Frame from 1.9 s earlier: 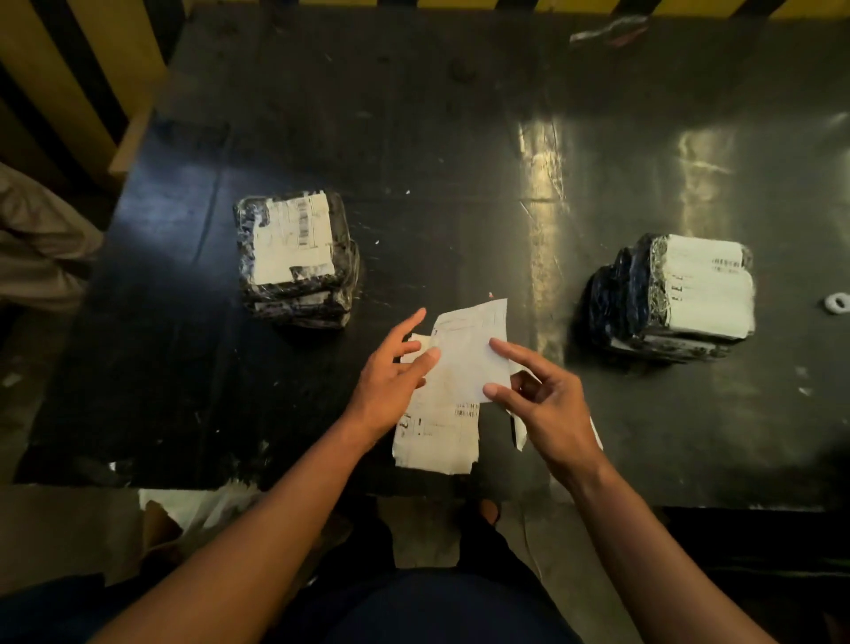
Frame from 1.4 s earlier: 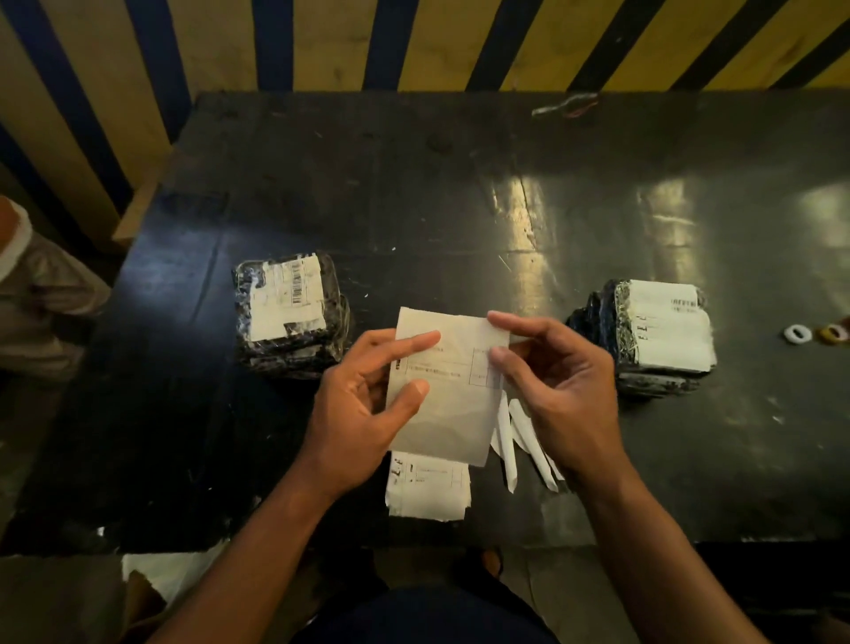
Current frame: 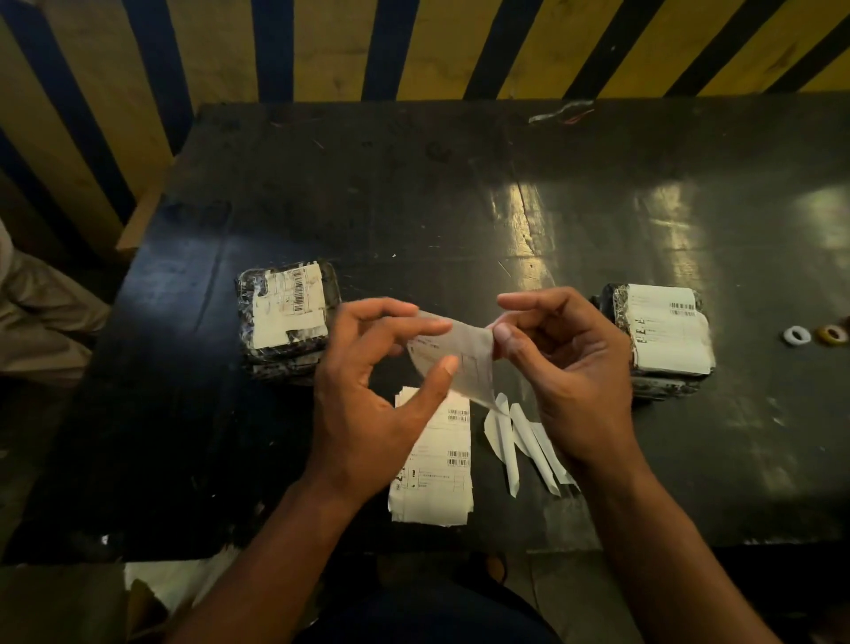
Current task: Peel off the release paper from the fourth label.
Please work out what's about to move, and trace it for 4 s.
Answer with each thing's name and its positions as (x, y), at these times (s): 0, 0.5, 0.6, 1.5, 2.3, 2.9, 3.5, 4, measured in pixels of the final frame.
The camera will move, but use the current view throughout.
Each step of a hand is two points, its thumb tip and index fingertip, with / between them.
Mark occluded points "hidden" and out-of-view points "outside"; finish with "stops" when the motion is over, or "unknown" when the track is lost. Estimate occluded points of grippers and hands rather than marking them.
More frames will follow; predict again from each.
white shipping label: (458, 359) (501, 415) (497, 414) (460, 353) (429, 330) (415, 405) (464, 405) (442, 384)
white release paper: hidden hidden hidden (489, 383) (496, 330) (576, 391) (548, 423) (571, 421)
left hand: (451, 360)/(439, 322) (476, 356)/(472, 336) (465, 353)/(459, 329) (431, 341)/(444, 314) (419, 356)/(388, 316) (380, 404)/(368, 363) (431, 397)/(418, 351) (432, 387)/(417, 339)
right hand: (501, 330)/(504, 309) (493, 343)/(503, 327) (495, 343)/(504, 333) (482, 349)/(470, 336) (507, 343)/(535, 312) (585, 414)/(592, 387) (542, 432)/(540, 425) (434, 421)/(436, 383)

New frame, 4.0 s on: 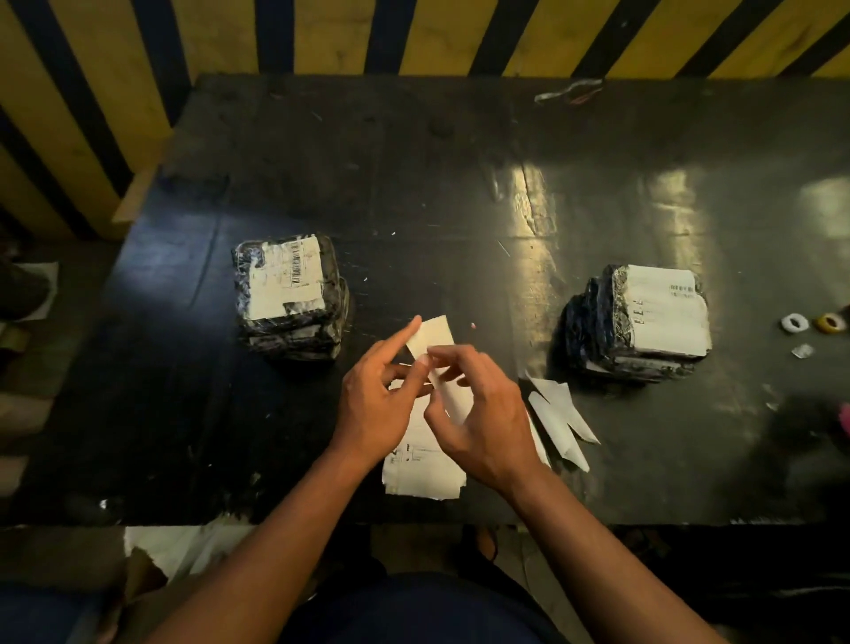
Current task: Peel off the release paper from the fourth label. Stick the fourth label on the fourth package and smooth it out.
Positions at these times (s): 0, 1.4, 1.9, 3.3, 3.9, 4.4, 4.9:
white shipping label: (437, 356) (345, 317) (288, 278) stops
left hand: (426, 359)/(413, 311) (313, 335)/(305, 286) (256, 288)/(249, 255) (258, 290)/(254, 264) (265, 292)/(266, 259) stops
right hand: (428, 392)/(430, 354) (370, 314)/(369, 277) (310, 272)/(310, 243) (308, 276)/(312, 252) (302, 275)/(309, 227) (290, 269)/(299, 223) (306, 279)/(304, 250)

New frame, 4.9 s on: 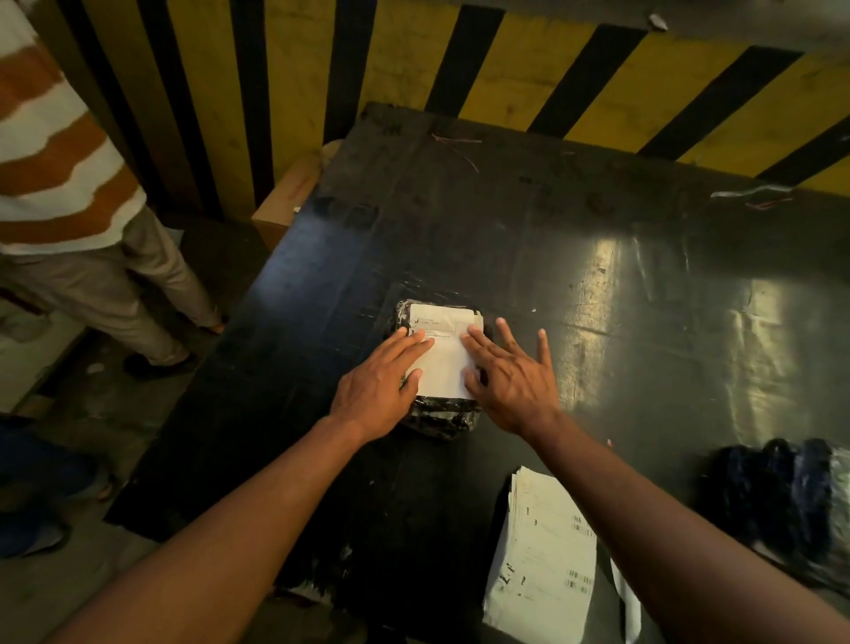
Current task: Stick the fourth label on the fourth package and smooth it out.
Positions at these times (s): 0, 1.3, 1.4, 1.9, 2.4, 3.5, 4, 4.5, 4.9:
white shipping label: (442, 352) (442, 352) (442, 352) (442, 352) (442, 352) (442, 352) (437, 350) (440, 330) (446, 331)
black plastic-wrapped package: (440, 356) (440, 356) (440, 356) (440, 356) (440, 356) (440, 356) (437, 356) (440, 338) (446, 339)
left hand: (419, 368)/(429, 332) (416, 368)/(427, 333) (417, 368)/(427, 333) (416, 448)/(413, 385) (423, 422)/(425, 366) (431, 343)/(420, 296) (431, 372)/(408, 319) (437, 340)/(410, 302) (442, 338)/(414, 304)
right hand: (466, 365)/(466, 328) (462, 442)/(457, 387) (483, 445)/(475, 393) (462, 399)/(456, 362) (461, 396)/(455, 361) (457, 397)/(453, 363) (453, 365)/(463, 324) (458, 338)/(469, 309) (462, 340)/(472, 315)

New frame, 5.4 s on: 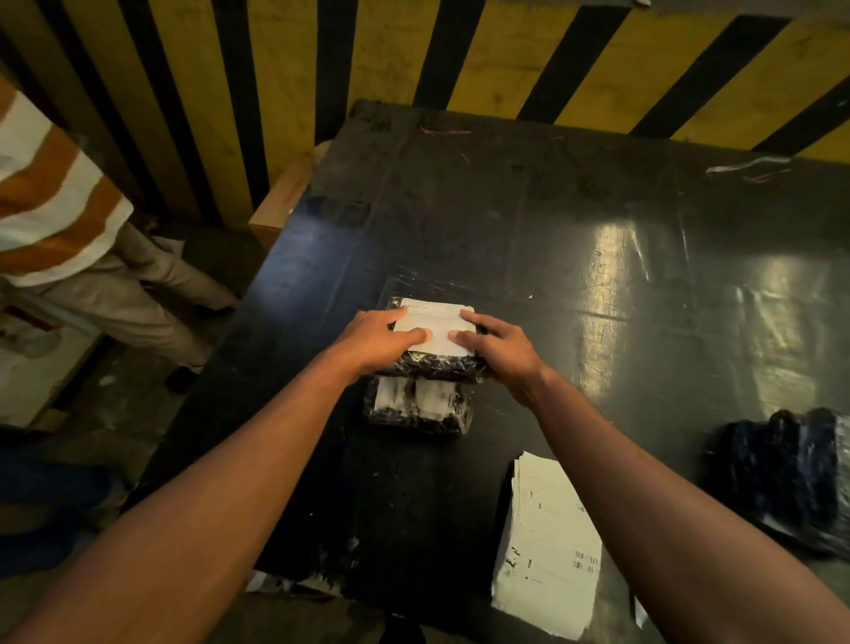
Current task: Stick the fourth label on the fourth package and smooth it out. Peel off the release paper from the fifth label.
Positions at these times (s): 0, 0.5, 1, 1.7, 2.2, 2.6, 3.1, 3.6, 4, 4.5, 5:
white shipping label: (434, 327) (458, 328) (467, 334) (698, 419) (720, 431) (723, 470) stops
black plastic-wrapped package: (434, 336) (452, 336) (466, 340) (696, 421) (717, 433) (719, 473) stops
white shipping label with barcodes: (546, 579) (546, 579) (546, 579) (546, 579) (546, 579) (546, 579) (546, 579) (546, 579) (556, 577) (559, 581) (577, 559)
left hand: (428, 331)/(405, 303) (463, 332)/(432, 290) (457, 362)/(433, 293) (651, 445)/(636, 376) (649, 448)/(641, 389) (528, 519)/(531, 480) (527, 556)/(527, 496) (527, 559)/(534, 495) (525, 556)/(532, 491) (531, 538)/(540, 494) (534, 516)/(542, 494)
right hand: (446, 334)/(456, 313) (473, 347)/(475, 321) (479, 352)/(498, 311) (675, 438)/(696, 397) (691, 454)/(710, 416) (618, 551)/(623, 523) (587, 541)/(598, 530) (592, 542)/(601, 523) (602, 548)/(609, 529) (594, 544)/(601, 545) (566, 593)/(576, 595)

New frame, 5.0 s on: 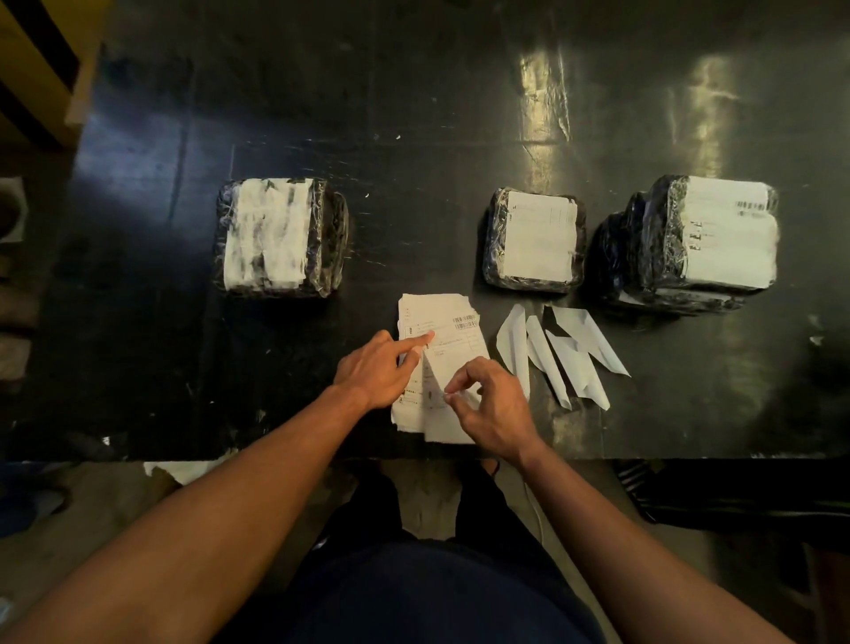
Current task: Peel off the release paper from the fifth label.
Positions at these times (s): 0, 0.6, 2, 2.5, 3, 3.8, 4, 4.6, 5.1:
white shipping label with barcodes: (458, 369) (478, 373) (432, 287) (444, 282) (524, 255) (485, 235) (487, 185) (426, 184) (407, 243)
white release paper: hidden hidden hidden hidden hidden hidden (516, 264) (523, 193) (574, 250)
left hand: (419, 346)/(428, 327) (415, 341)/(414, 299) (445, 282)/(448, 172) (458, 280)/(462, 168) (548, 203)/(521, 134) (452, 177)/(471, 133) (481, 187)/(455, 121) (406, 209)/(371, 142) (358, 243)/(332, 190)
right hand: (445, 395)/(450, 393) (500, 346)/(505, 342) (582, 180)/(583, 142) (590, 166)/(604, 142) (552, 167)/(581, 126) (509, 189)/(502, 171) (519, 191)/(522, 154) (535, 210)/(591, 142) (621, 253)/(671, 208)

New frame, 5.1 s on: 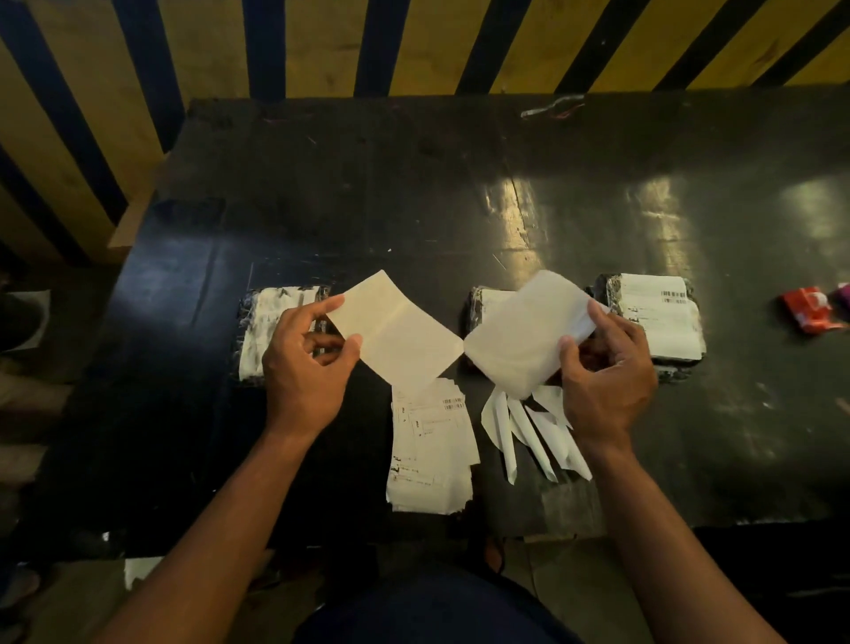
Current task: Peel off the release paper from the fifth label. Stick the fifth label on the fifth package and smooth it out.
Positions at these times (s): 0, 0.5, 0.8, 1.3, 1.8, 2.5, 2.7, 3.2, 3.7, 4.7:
white shipping label with barcodes: (396, 335) (430, 395) (447, 382) (438, 380) (437, 371) (344, 376) (308, 380) (279, 329) stops
white release paper: (531, 335) (530, 399) (533, 417) stops
left hand: (357, 336)/(338, 298) (418, 384)/(411, 336) (436, 373)/(425, 326) (442, 355)/(427, 303) (407, 379)/(398, 337) (316, 385)/(312, 351) (279, 389)/(276, 355) (252, 332)/(258, 304) (262, 332)/(266, 302) (260, 345)/(261, 309)
right hand: (564, 335)/(594, 300) (540, 421)/(538, 388) (512, 398)/(511, 376) (442, 377)/(451, 343) (466, 359)/(478, 350) (380, 368)/(379, 339) (341, 372)/(337, 341) (304, 323)/(312, 300) (301, 322)/(313, 300) (278, 323)/(287, 291)

